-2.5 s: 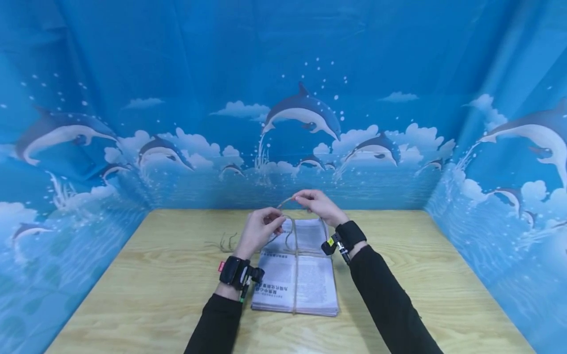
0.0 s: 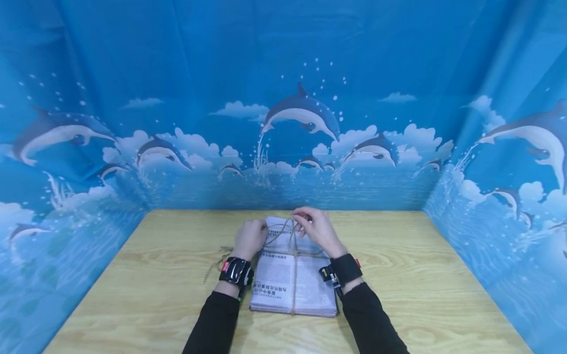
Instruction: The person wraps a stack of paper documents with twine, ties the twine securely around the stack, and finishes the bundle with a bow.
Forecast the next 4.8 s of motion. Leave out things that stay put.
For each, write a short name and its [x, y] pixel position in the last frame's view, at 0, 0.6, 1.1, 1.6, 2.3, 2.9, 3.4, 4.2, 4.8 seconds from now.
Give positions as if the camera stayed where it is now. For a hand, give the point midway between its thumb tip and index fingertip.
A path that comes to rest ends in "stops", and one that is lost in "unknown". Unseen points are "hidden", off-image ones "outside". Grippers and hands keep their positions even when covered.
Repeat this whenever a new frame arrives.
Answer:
left hand: [265, 230] [264, 214] [277, 232] [290, 254] [284, 227] stops
right hand: [290, 216] [292, 217] [293, 217] [292, 219] [287, 221] [295, 261] [311, 260] [294, 259] [312, 268]

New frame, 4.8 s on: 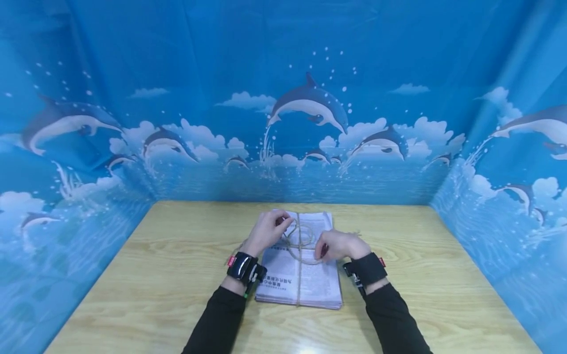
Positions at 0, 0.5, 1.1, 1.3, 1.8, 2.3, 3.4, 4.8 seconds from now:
right hand: [317, 261] [302, 262] [299, 266] [297, 257] [296, 249] [299, 246] [301, 237] [299, 244]

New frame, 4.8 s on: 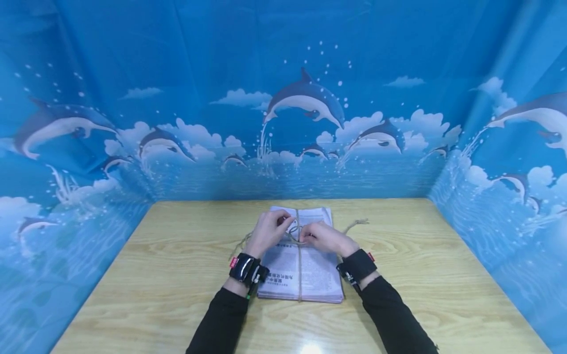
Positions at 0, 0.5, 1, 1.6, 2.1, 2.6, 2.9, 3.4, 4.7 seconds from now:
left hand: [293, 219] [294, 220] [294, 220] [294, 220] [294, 225] [293, 242] [292, 249] [293, 248] [291, 258]
right hand: [299, 240] [299, 245] [306, 243] [303, 232] [301, 229] [300, 231] [298, 233] [298, 234] [303, 227]

